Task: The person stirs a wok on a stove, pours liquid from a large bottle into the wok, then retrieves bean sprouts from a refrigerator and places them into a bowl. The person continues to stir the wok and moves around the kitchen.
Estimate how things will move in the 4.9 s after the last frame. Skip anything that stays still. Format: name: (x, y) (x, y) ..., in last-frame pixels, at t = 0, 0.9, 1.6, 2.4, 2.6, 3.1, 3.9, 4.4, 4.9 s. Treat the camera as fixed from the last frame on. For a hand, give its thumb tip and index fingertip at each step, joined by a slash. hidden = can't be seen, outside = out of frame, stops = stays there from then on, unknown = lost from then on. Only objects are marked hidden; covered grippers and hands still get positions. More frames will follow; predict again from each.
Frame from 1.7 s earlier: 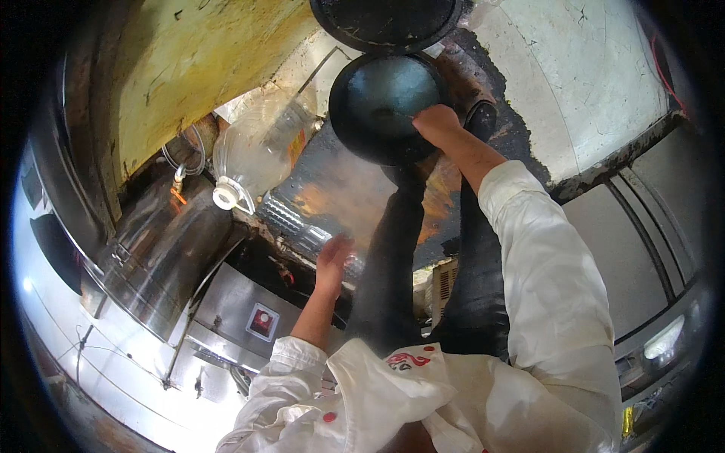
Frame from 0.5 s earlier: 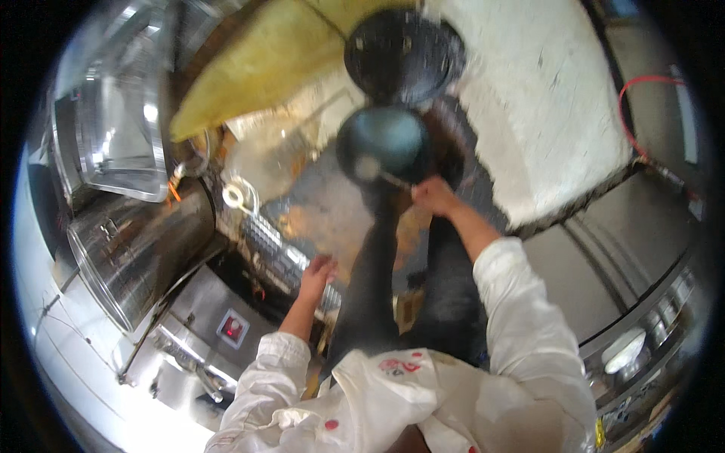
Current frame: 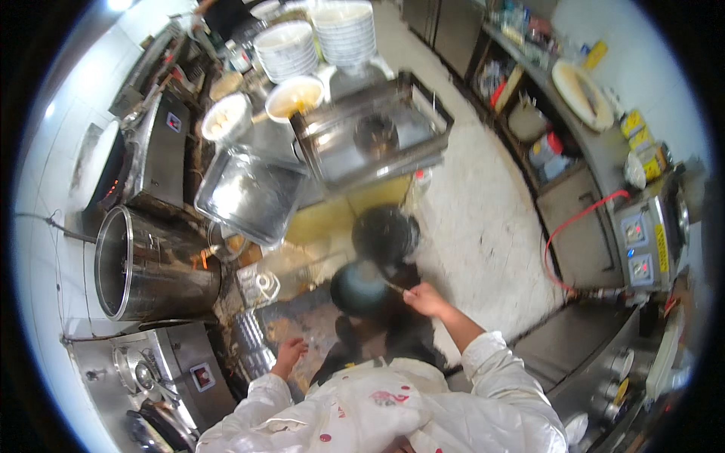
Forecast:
metal ladle: (383, 281) (413, 122) (397, 107) (394, 102) (387, 106) (383, 112) (380, 116) stops
left hand: (303, 344)/(303, 339) (306, 356)/(308, 355) (352, 339)/(350, 338) (371, 344)/(369, 343) stops
right hand: (403, 295)/(411, 301) (445, 134)/(452, 143) (422, 113)/(432, 118) (423, 108)/(431, 112) (418, 111)/(427, 115) (409, 115)/(417, 120) (410, 121)/(416, 125) (411, 123)/(418, 126) (415, 125)/(420, 131)

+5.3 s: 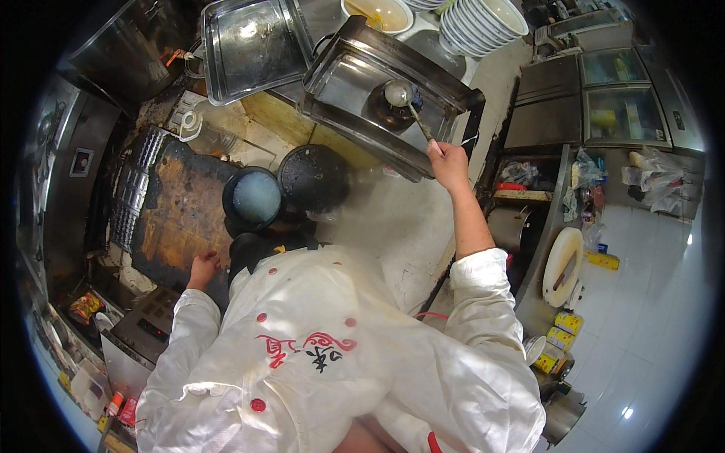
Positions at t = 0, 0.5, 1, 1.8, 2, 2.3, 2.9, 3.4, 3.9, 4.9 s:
metal ladle: (411, 110) (413, 109) (415, 111) (424, 116) (430, 117) (433, 116) (434, 123) (430, 123) (443, 112) (259, 199)
left hand: (216, 258)/(216, 254) (216, 259)/(216, 254) (217, 258)/(217, 253) (269, 194)/(270, 187) (332, 148)/(335, 140) (382, 105)/(383, 100) (395, 108)/(398, 99) (399, 109)/(405, 104) (400, 107)/(407, 101) (217, 246)/(215, 245)
right hand: (429, 147)/(432, 148) (430, 146)/(431, 148) (431, 148)/(433, 150) (437, 148)/(437, 163) (442, 150)/(440, 166) (447, 153)/(444, 168) (452, 158)/(447, 162) (447, 159)/(446, 162) (455, 158)/(458, 152) (285, 219)/(291, 214)

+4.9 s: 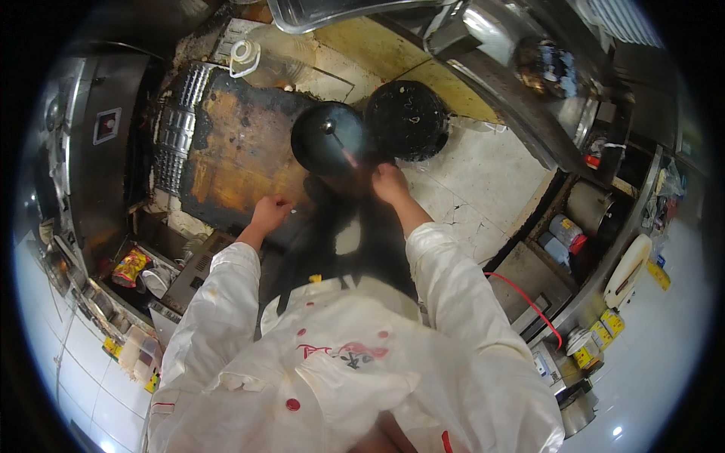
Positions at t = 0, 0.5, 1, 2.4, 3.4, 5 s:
round black lid: (404, 120) (404, 120) (357, 141) (326, 136) (336, 126) (336, 126)
left hand: (289, 206)/(286, 203) (302, 225)/(302, 225) (305, 227)/(305, 226) (293, 146)/(291, 152) (222, 254)/(224, 254) (245, 207)/(241, 202)
right hand: (376, 173)/(382, 166) (393, 154)/(392, 154) (366, 179)/(368, 182) (350, 171)/(351, 180) (385, 194)/(383, 198) (443, 233)/(441, 233)

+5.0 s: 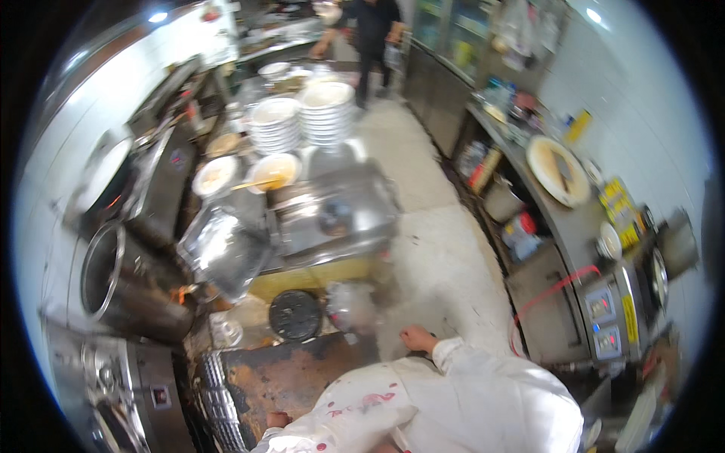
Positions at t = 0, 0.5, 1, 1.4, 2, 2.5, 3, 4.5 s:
left hand: (290, 418)/(286, 417) (383, 308)/(381, 293) (413, 238)/(412, 240) (456, 158)/(453, 162) (497, 127)/(493, 121) (515, 127)/(509, 126) (485, 110)/(486, 103) (288, 94)/(285, 93)
right hand: (402, 337)/(404, 338) (495, 299)/(495, 302) (508, 231)/(506, 233) (510, 155)/(509, 156) (510, 136)/(509, 137) (520, 127)/(518, 126) (537, 122)/(538, 119) (420, 104)/(419, 106)

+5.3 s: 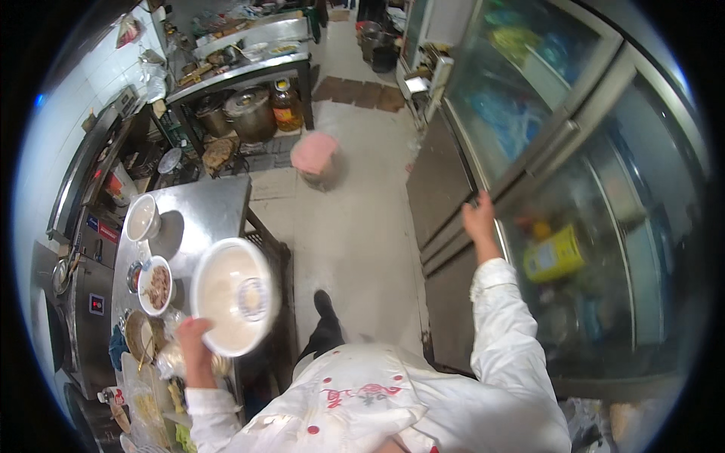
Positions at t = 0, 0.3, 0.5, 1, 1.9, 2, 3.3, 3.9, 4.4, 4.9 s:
white bowl with blue emblem: (234, 297) (296, 215) (298, 203) (287, 198) (344, 206) (349, 203) (452, 219) (453, 233) (455, 229) (454, 225)
glass refrigerator door: (523, 91) (524, 75) (520, 79) (516, 85) (389, 21) (391, 19) (461, 18) stops
pale blue and clear bag of vegetables: hidden (529, 137) (529, 137) (529, 137) (529, 137) (529, 137) (534, 164) (533, 160) (532, 151) (532, 151)
left hand: (206, 325)/(206, 318) (258, 231)/(257, 232) (262, 214)/(253, 219) (257, 210)/(252, 212) (315, 199)/(312, 200) (320, 196)/(317, 197) (538, 159)/(540, 161) (542, 141)/(546, 144) (508, 119)/(520, 113) (508, 124)/(524, 115)
right hand: (467, 207)/(482, 192) (496, 195)/(514, 195) (503, 191)/(516, 194) (500, 192)/(517, 204) (359, 134)/(371, 129) (370, 140)/(383, 135) (439, 235)/(447, 237) (441, 252)/(448, 252) (447, 248)/(452, 247) (447, 244)/(451, 243)

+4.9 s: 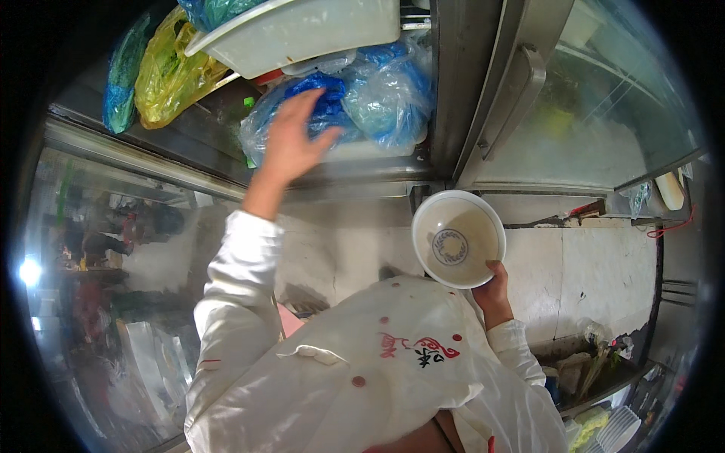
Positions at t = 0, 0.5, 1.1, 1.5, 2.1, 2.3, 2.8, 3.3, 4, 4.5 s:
white bowl with blue emblem: (459, 239) (461, 244) (461, 253) (438, 242) (438, 234) (440, 235) (449, 232) (434, 234) (447, 244) (460, 249)
pale blue and clear bag of vegetables: (387, 97) (359, 85) (371, 83) (380, 101) (380, 101) (391, 96) (322, 119) (201, 138) (221, 114) (221, 114)
left hand: (332, 129)/(318, 92) (329, 72)/(329, 70) (379, 82)/(372, 75) (320, 110)/(314, 103) (348, 134)/(326, 92) (417, 115)/(382, 83) (301, 115)/(302, 108) (185, 146)/(185, 138) (386, 112)/(391, 88) (375, 107)/(372, 88)
right hand: (489, 261)/(477, 245) (490, 270)/(480, 251) (488, 280)/(480, 260) (471, 269)/(460, 248) (472, 257)/(458, 240) (474, 257)/(461, 241) (481, 255)/(469, 236) (469, 255)/(458, 236) (475, 273)/(466, 254) (486, 277)/(478, 262)

